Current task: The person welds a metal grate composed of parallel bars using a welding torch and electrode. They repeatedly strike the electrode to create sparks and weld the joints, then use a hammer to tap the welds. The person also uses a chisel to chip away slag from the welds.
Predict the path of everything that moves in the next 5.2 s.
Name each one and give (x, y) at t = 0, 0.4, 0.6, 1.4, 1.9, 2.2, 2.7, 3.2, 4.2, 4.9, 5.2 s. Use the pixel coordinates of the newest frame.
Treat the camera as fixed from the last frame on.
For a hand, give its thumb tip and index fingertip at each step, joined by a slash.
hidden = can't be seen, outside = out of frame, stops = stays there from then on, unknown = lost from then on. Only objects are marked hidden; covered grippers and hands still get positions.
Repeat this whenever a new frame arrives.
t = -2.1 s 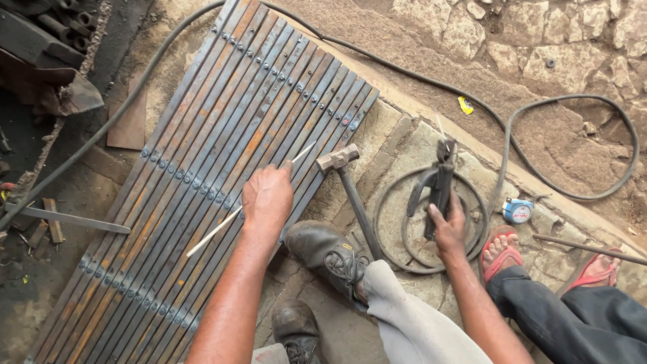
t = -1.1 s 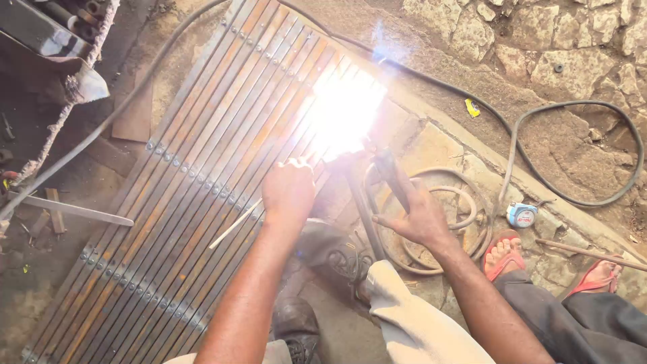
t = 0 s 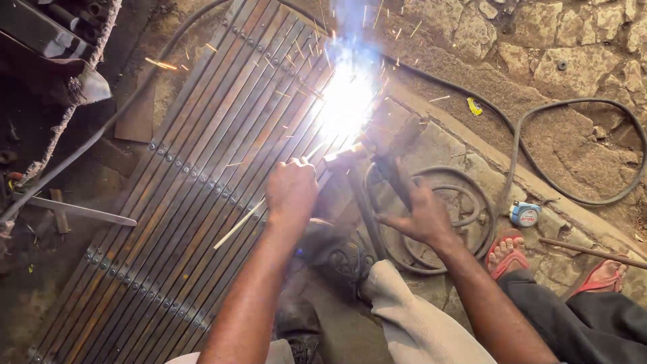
steel hammer: (355, 187) (355, 187) (355, 187) (401, 142) (394, 141) (440, 85) (379, 157) (355, 192) stops
black electrode holder: (392, 176) (396, 170) (438, 180) (433, 210) (433, 210) (433, 210) (433, 210) (433, 210) (372, 172) (364, 174) (361, 175)
thin pale welding rod: (269, 196) (270, 196) (269, 195) (279, 193) (280, 192) (281, 192) (278, 193) (250, 193) (259, 193) stops
left hand: (305, 175)/(303, 176) (303, 174)/(301, 176) (305, 174)/(302, 178) (310, 170)/(308, 173) (313, 170)/(312, 174) (315, 171)/(314, 176) (313, 170)/(311, 175) (285, 169)/(286, 173) (294, 170)/(290, 173) (297, 168)/(292, 173) (298, 173)/(296, 177)
right hand: (378, 220)/(397, 157) (379, 215)/(406, 157) (395, 206)/(434, 174) (391, 160)/(389, 158) (388, 160)/(386, 164) (428, 131)/(413, 141) (381, 178)/(385, 195) (402, 199)/(412, 186) (362, 217)/(389, 155) (361, 220)/(383, 157) (363, 219)/(381, 155)

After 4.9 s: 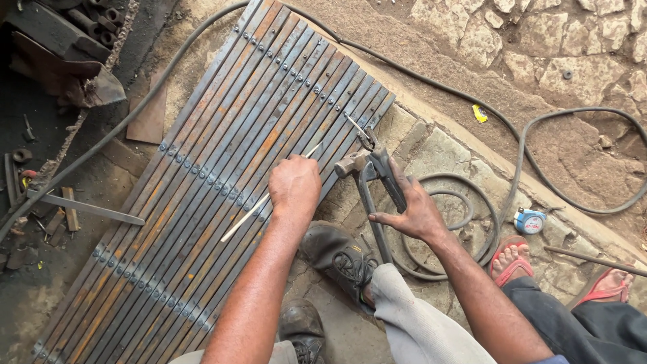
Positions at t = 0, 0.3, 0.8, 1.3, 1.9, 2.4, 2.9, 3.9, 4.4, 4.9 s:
steel hammer: (365, 190) (365, 190) (365, 190) (365, 190) (365, 190) (366, 187) (471, 134) (433, 137) (378, 142) (347, 198)
black electrode holder: (384, 172) (385, 172) (384, 171) (384, 171) (412, 168) (444, 193) stops
thin pale welding rod: (271, 193) (270, 194) (270, 195) (272, 195) (273, 195) (272, 191) (281, 187) (287, 189) (277, 186) (245, 189)
left hand: (306, 169)/(301, 174) (307, 174)/(305, 178) (309, 173)/(306, 178) (309, 172)/(306, 176) (308, 171)/(305, 176) (307, 168)/(305, 173) (314, 164)/(311, 170) (317, 170)/(315, 172) (309, 165)/(309, 171) (276, 163)/(279, 167)
right hand: (369, 221)/(391, 159) (372, 220)/(390, 157) (372, 221)/(392, 155) (372, 220)/(391, 153) (394, 202)/(421, 161) (367, 209)/(372, 202) (413, 158)/(416, 146) (413, 156)/(407, 149) (387, 156)/(391, 155) (363, 210)/(365, 210)

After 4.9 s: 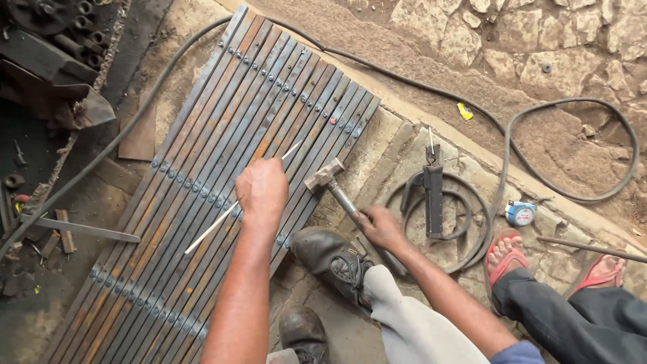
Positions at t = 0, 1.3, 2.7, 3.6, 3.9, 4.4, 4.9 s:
steel hammer: (344, 201) (340, 202) (340, 202) (340, 202) (343, 199) (523, 154) (521, 150)
black electrode holder: (433, 192) (358, 165) (351, 166) (412, 185) (416, 219) stops
thin pale welding rod: (243, 199) (256, 198) (258, 199) (258, 197) (260, 198) (265, 192) (262, 190)
left hand: (271, 172)/(274, 175) (288, 174)/(289, 180) (294, 175)/(292, 178) (290, 173)/(291, 179) (291, 170)/(291, 175) stops
right hand: (360, 212)/(362, 212) (350, 208)/(367, 147) (352, 206)/(365, 145) (386, 205)/(419, 172) (356, 227)/(360, 216) (402, 151)/(399, 146) (409, 140)/(400, 140)

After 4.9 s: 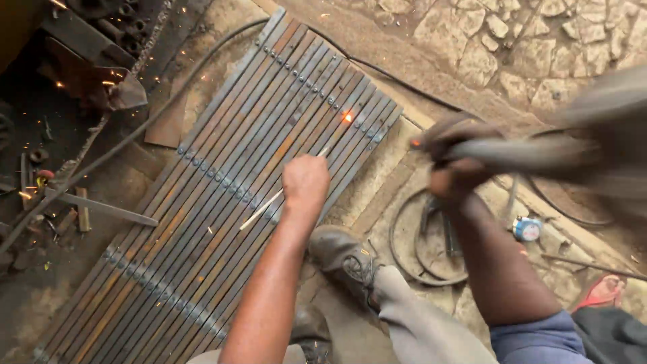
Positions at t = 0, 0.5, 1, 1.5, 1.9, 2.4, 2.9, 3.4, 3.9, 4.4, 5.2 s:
steel hammer: (551, 157) (444, 126) (374, 188) (363, 206) (363, 206) (363, 206) (363, 206) (363, 206) (363, 206) (363, 206) (520, 176)
black electrode holder: (448, 227) (448, 227) (448, 227) (448, 227) (449, 203) (392, 166) (380, 162) (381, 163) (379, 165) (384, 162) (434, 223)
thin pale welding rod: (284, 189) (287, 192) (269, 194) (258, 188) (263, 186) (267, 189) (268, 188) (270, 187) (269, 189) (272, 189) (275, 187)
left hand: (318, 169)/(317, 175) (319, 172)/(319, 177) (304, 170)/(304, 176) (293, 165)/(292, 172) (298, 166)/(296, 172) (300, 169)/(298, 174) (300, 168)/(297, 175) (307, 167)/(308, 171) stops
right hand: (438, 147)/(427, 147) (411, 152)/(408, 147) (383, 208)/(385, 223) (414, 217)/(425, 207) (436, 229)/(451, 212) (370, 215)/(395, 154) (363, 210)/(383, 154) (364, 209)/(376, 155) (366, 208)/(383, 150) (370, 208)/(392, 155) (455, 200)/(437, 192)

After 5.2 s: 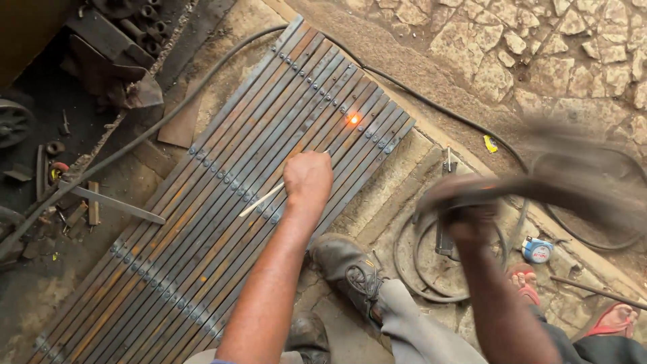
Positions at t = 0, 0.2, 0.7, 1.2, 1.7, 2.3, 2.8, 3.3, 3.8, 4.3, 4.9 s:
steel hammer: (541, 190) (519, 161) (492, 142) (471, 113) (457, 99) (372, 193) (369, 204) stops
black electrode holder: (446, 222) (446, 222) (446, 222) (446, 222) (446, 222) (446, 222) (453, 209) (414, 191) (388, 172) stops
thin pale welding rod: (285, 183) (286, 184) (284, 181) (280, 179) (277, 181) (271, 180) (264, 168) (275, 155) (280, 152) stops
left hand: (317, 164)/(318, 169) (319, 163)/(319, 169) (318, 161)/(319, 168) (315, 161)/(315, 167) (314, 163)/(314, 168) (308, 160)/(307, 167) (304, 152)/(302, 159) (315, 147)/(312, 154) (316, 148)/(314, 153) stops
right hand: (469, 209)/(450, 200) (412, 157)/(409, 164) (412, 157)/(410, 162) (409, 150)/(405, 137) (413, 145)/(412, 149) (377, 215)/(380, 227) (442, 227)/(461, 210) (400, 224)/(423, 170) (368, 220)/(390, 158) (368, 215)/(389, 153) (368, 212)/(389, 150)

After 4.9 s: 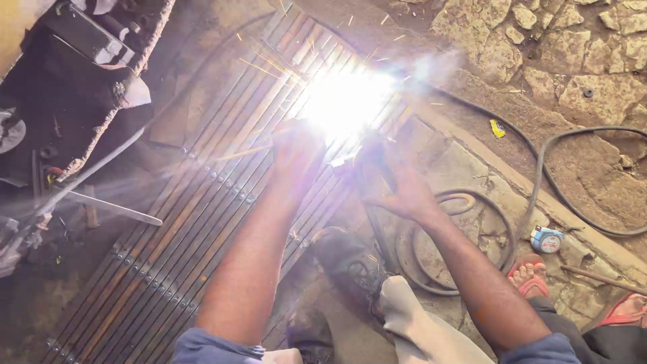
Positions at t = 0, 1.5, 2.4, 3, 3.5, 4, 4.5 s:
steel hammer: (366, 197) (596, 142) (401, 91) (411, 61) (399, 80) (388, 143) (359, 195)
black electrode holder: (379, 162) (460, 206) stops
thin pale welding rod: (273, 146) (284, 145) (277, 138) (280, 141) (282, 141) (272, 125) (242, 177)
left hand: (312, 136)/(312, 140) (319, 133)/(318, 138) (318, 129)/(317, 135) (316, 130)/(317, 136) (317, 129)/(318, 135) (315, 123)/(314, 127) (283, 152)/(284, 158)
right hand: (364, 202)/(385, 137) (484, 151)/(459, 132) (403, 127)/(402, 141) (409, 113)/(406, 130) (400, 119)/(393, 135) (390, 168)/(392, 188) (387, 221)/(387, 208)

